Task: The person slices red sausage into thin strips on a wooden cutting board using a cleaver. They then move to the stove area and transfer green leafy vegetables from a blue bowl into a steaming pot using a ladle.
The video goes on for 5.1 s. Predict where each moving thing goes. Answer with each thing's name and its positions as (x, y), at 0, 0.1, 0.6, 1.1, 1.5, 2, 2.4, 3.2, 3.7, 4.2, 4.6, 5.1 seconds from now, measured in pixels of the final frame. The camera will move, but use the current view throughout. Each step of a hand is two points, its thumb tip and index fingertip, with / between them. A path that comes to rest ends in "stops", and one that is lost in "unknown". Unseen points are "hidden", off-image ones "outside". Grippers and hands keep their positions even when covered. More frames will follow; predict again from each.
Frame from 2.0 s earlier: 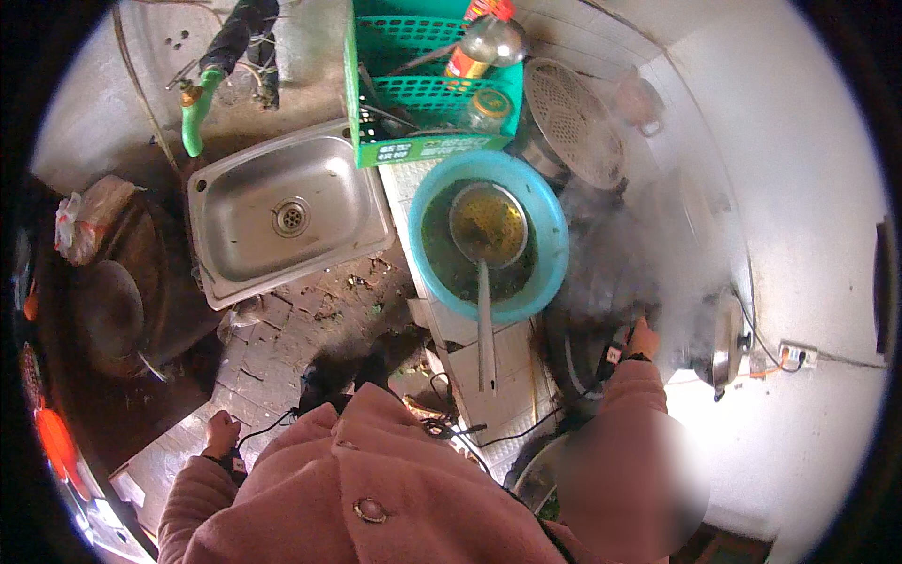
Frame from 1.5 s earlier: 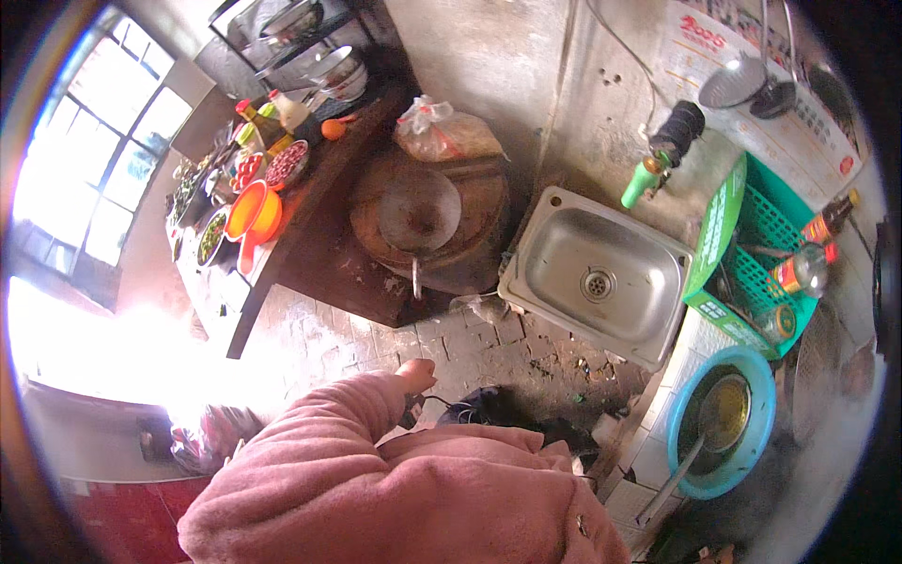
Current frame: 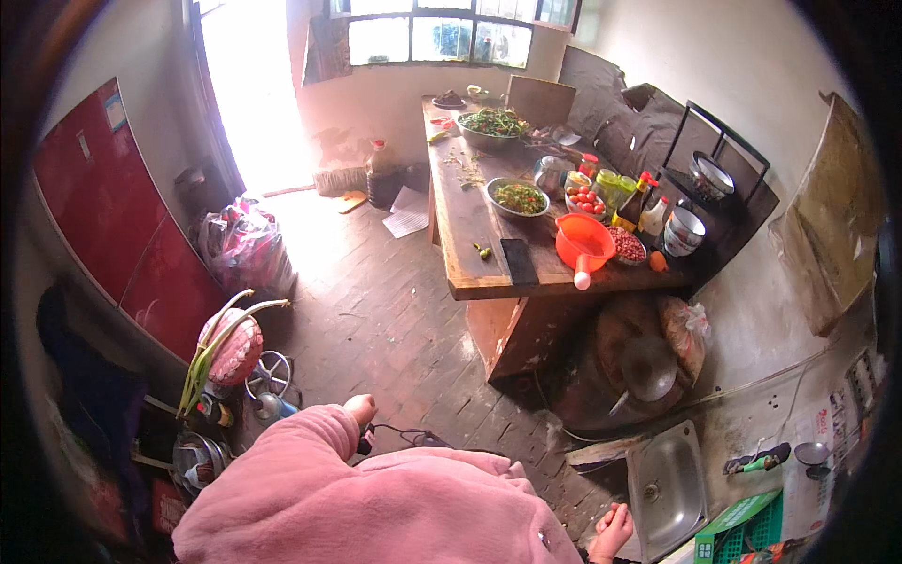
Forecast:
yellow-handled cleaver: (448, 134) (448, 134) (448, 134) (448, 134) (448, 134) (448, 134) (448, 134) (448, 134) (457, 133) (449, 105) (445, 103) (441, 117)
left hand: (377, 412)/(372, 411) (365, 406)/(363, 407) (310, 367)/(311, 369) (282, 363)/(280, 372) (264, 340)/(260, 347) (276, 260)/(271, 262) (335, 188)/(327, 187) (426, 144)/(425, 141) (430, 137)/(429, 135) (438, 121)/(445, 113) (438, 125)/(446, 117) (439, 145)/(438, 143)
right hand: (625, 506)/(615, 509) (618, 491)/(606, 494) (503, 362)/(495, 368) (427, 257)/(423, 266) (399, 213)/(394, 221) (402, 172)/(398, 179) (419, 158)/(415, 162) (440, 153)/(446, 151) (449, 156)/(464, 147) (443, 124)/(448, 126) (432, 123)/(442, 127) (423, 144)/(431, 145)

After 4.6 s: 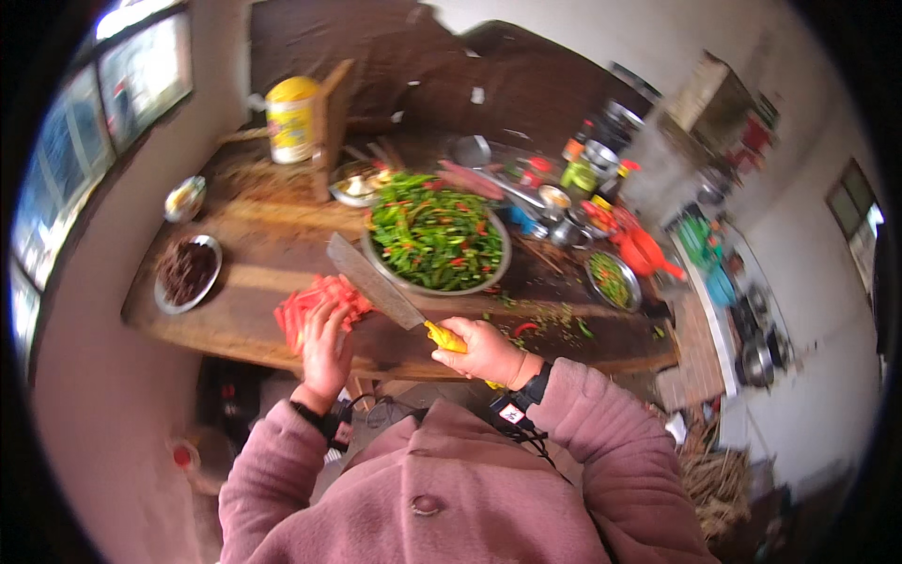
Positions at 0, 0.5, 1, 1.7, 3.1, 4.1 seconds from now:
yellow-handled cleaver: (390, 296) (577, 326) (620, 355) (643, 360) (623, 353) (621, 329)
bunch of red and green chili scraps: (499, 292) (499, 292) (499, 292) (499, 292) (498, 289) (524, 320)
left hand: (345, 339)/(347, 309) (388, 356)/(386, 356) (417, 368)/(414, 370) (470, 373)/(469, 363) (505, 318)/(498, 300) (546, 344)/(549, 342)
right hand: (438, 355)/(438, 334) (572, 380)/(579, 365) (607, 401)/(612, 391) (637, 396)/(634, 395) (628, 395)/(624, 393) (614, 362)/(613, 350)

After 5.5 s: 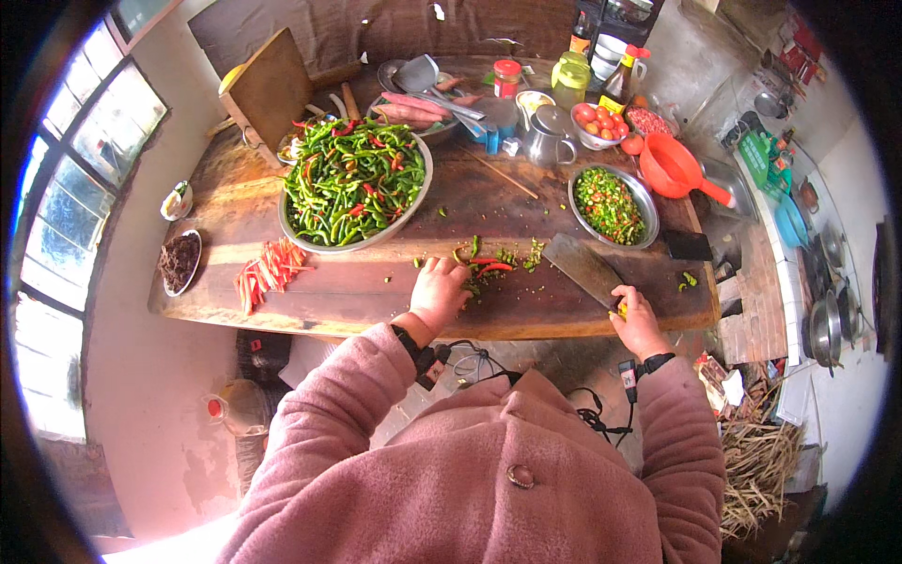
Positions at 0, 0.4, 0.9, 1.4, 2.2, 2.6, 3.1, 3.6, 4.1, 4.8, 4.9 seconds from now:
yellow-handled cleaver: (592, 276) (589, 274) (591, 274) (590, 274) (580, 269) (591, 265) (590, 264) (592, 263) (616, 277) (623, 279) (623, 279)
left hand: (464, 291)/(466, 273) (488, 287)/(492, 270) (477, 270)/(479, 258) (463, 250)/(463, 234) (449, 293)/(466, 259) (459, 282)/(474, 274) (461, 281)/(470, 271) (461, 282)/(464, 275) (432, 277)/(437, 273) (584, 319)/(592, 317) (632, 339)/(634, 338)
right hand: (613, 318)/(618, 292) (613, 318)/(619, 293) (612, 318)/(618, 292) (612, 316)/(618, 292) (597, 308)/(604, 287) (605, 304)/(612, 284) (607, 304)/(613, 284) (607, 304)/(614, 284) (656, 330)/(657, 333) (653, 466)/(648, 467) (662, 475)/(656, 478)

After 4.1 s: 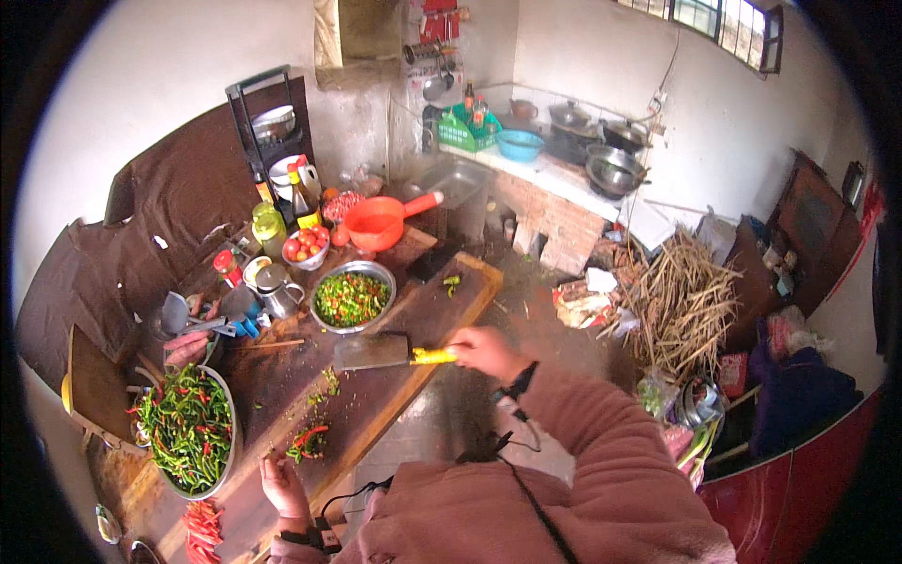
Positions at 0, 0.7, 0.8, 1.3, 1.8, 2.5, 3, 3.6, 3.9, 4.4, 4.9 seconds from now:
pair of wooden chopsticks: hidden hidden hidden hidden (641, 170) (632, 166) (619, 148) (600, 142) (613, 143) (616, 148) (628, 178)
left hand: (286, 463)/(285, 458) (385, 403)/(388, 396) (433, 379)/(433, 376) (571, 276)/(568, 275) (560, 215)/(563, 212) (539, 180)/(540, 180) (503, 167)/(503, 170) (503, 162)/(499, 168) (496, 168)/(496, 171) (504, 176)/(503, 178) (517, 166)/(519, 171)
right hand: (449, 352)/(455, 351) (582, 406)/(582, 409) (598, 401)/(599, 406) (648, 332)/(645, 337) (665, 243)/(662, 242) (642, 182)/(642, 186) (639, 166)/(638, 169) (613, 165)/(615, 167) (622, 167)/(624, 168) (634, 170)/(634, 173) (640, 204)/(641, 209)

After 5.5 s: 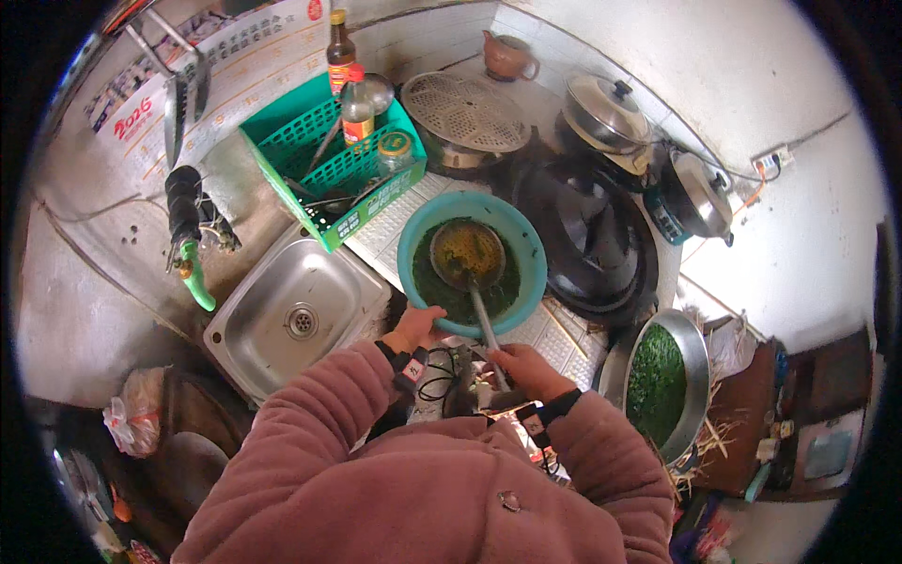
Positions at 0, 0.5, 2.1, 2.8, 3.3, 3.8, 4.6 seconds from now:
blue plastic basin: (472, 262) (472, 270) (478, 280) (485, 287) (496, 298) (518, 326) (527, 335)
metal skimmer ladle: (472, 276) (515, 249) (535, 289) (486, 317) (497, 323) (526, 350) (557, 346)
clump of cooked leafy greens: (454, 289) (454, 289) (454, 289) (467, 278) (484, 286) (519, 316) (559, 313)
left hand: (442, 306)/(444, 304) (447, 318)/(445, 300) (444, 322)/(437, 302) (445, 336)/(433, 317) (438, 348)/(444, 332) (459, 356)/(460, 352) (472, 359)/(475, 349)
right hand: (490, 352)/(489, 361) (569, 350)/(578, 316) (594, 357)/(592, 326) (519, 387)/(514, 388) (515, 398)/(513, 399) (541, 435)/(540, 434) (571, 471)/(564, 458)

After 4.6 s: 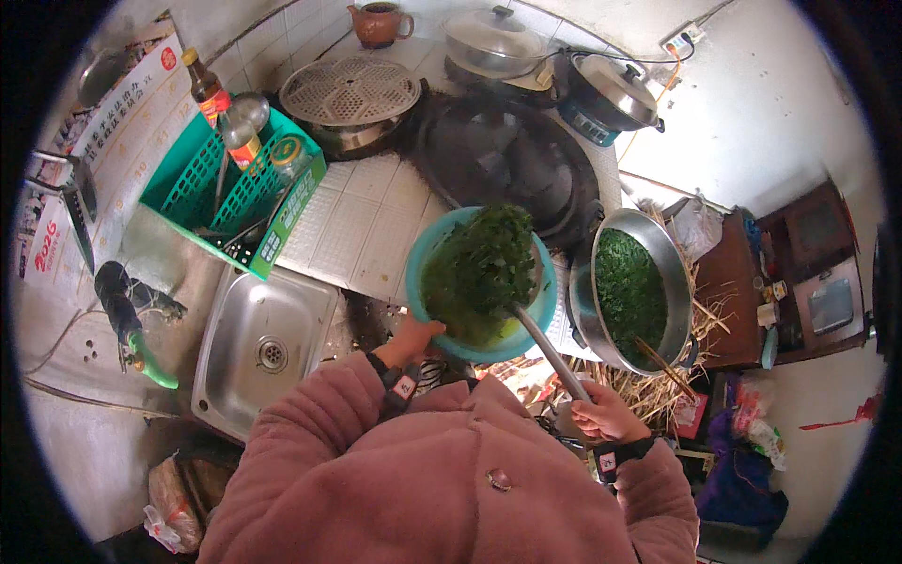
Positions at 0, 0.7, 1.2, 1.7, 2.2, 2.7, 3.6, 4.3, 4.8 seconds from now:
metal skimmer ladle: (507, 289) (521, 278) (496, 312) (533, 290) (682, 296) (697, 300) (677, 324) (523, 260) (503, 288)
clump of cooked leafy greens: (496, 257) (511, 244) (480, 278) (521, 256) (672, 266) (628, 272) stops
right hand: (573, 405)/(562, 394) (580, 405)/(570, 392) (556, 409)/(551, 404) (592, 416)/(580, 400) (688, 397)/(688, 390) (711, 399)/(723, 372) (692, 418)/(705, 392) (563, 358)/(569, 325) (598, 365)/(582, 334)

